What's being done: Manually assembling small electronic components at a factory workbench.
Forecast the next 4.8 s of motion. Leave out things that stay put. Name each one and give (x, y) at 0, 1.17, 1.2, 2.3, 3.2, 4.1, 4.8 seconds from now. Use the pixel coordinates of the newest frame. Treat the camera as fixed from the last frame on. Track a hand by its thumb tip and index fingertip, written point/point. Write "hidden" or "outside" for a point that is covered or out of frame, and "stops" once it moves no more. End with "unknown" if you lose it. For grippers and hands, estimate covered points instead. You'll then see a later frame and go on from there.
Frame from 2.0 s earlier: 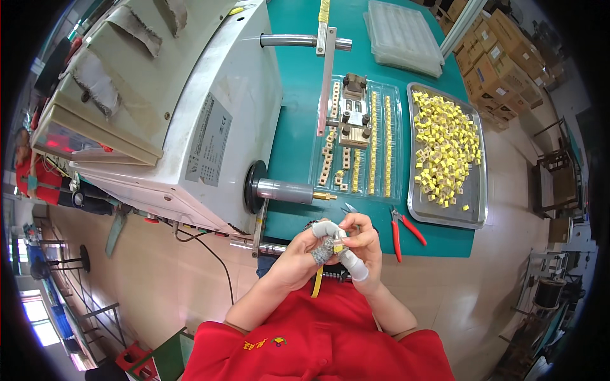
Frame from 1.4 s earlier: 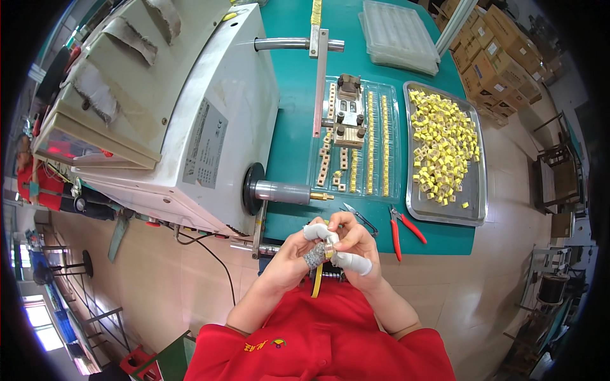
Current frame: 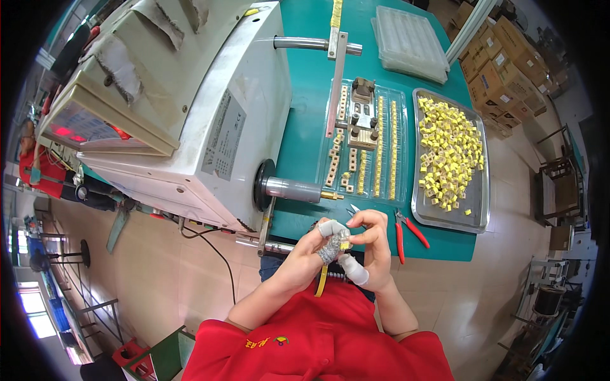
left hand: (340, 250)/(346, 235) (339, 241)/(346, 226) (340, 241)/(346, 226) (331, 237)/(350, 230) (340, 260)/(353, 240) (341, 249)/(346, 234) (340, 251)/(343, 236)
right hand: (339, 252)/(353, 243) (342, 249)/(350, 227) (343, 249)/(351, 227) (337, 251)/(352, 232) (344, 255)/(358, 243) (345, 254)/(352, 242) (339, 253)/(349, 240)

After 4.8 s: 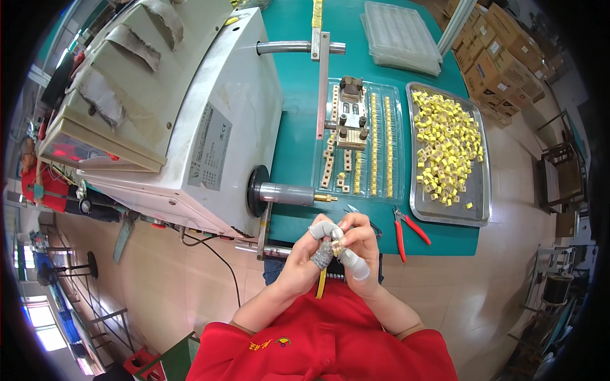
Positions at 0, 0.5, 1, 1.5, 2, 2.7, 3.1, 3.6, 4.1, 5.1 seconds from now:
left hand: (336, 253)/(339, 238) (330, 252)/(348, 235) (339, 256)/(351, 237) (337, 249)/(347, 234) (346, 252)/(352, 234) (342, 246)/(343, 227) (336, 246)/(336, 227) (338, 245)/(338, 227) (325, 232)/(336, 238) (319, 244)/(330, 249)
right hand: (336, 255)/(345, 242) (335, 255)/(348, 237) (339, 250)/(353, 239) (337, 254)/(352, 237) (336, 251)/(352, 236) (337, 249)/(349, 233) (335, 251)/(345, 234) (337, 248)/(350, 234) (346, 245)/(346, 232) (365, 131)/(361, 127)

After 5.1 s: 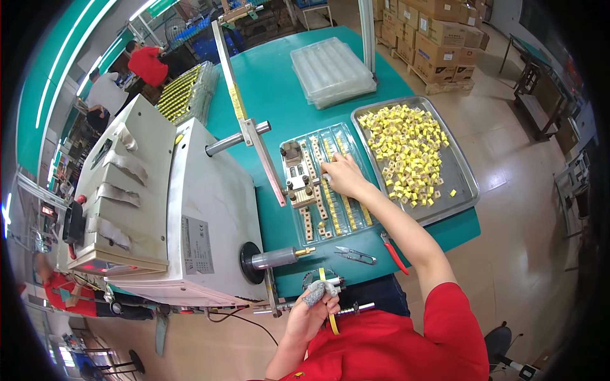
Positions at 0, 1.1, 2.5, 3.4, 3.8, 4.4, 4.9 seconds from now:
small yellow-taped transformer bobbin: hidden (334, 239) (320, 284) (321, 291) (325, 290) (321, 287) (322, 286)
left hand: (316, 290)/(328, 290) (321, 268)/(348, 282) (311, 290)/(323, 272) (320, 294)/(321, 278) (315, 295)/(328, 274) (320, 294)/(320, 281) (323, 290)/(321, 280)
right hand: (331, 176)/(327, 174) (344, 234)/(345, 229) (324, 285)/(327, 278) (325, 299)/(327, 287) (324, 300)/(335, 284) (323, 299)/(327, 283) (325, 296)/(330, 284)

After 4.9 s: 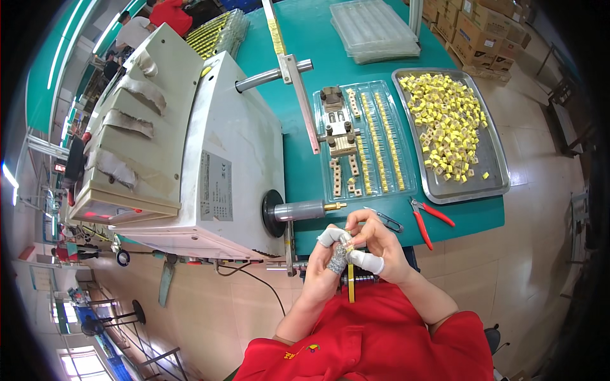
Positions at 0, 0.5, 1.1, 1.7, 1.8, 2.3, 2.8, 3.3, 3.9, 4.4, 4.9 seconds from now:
right hand: (350, 259)/(358, 246) (347, 253)/(347, 235) (349, 255)/(349, 234) (351, 261)/(358, 244) (350, 262)/(358, 243) (353, 249)/(359, 245) (354, 257)/(356, 247) (354, 256)/(357, 248) (349, 258)/(351, 244) (347, 255)/(356, 243) (349, 265)/(360, 245)

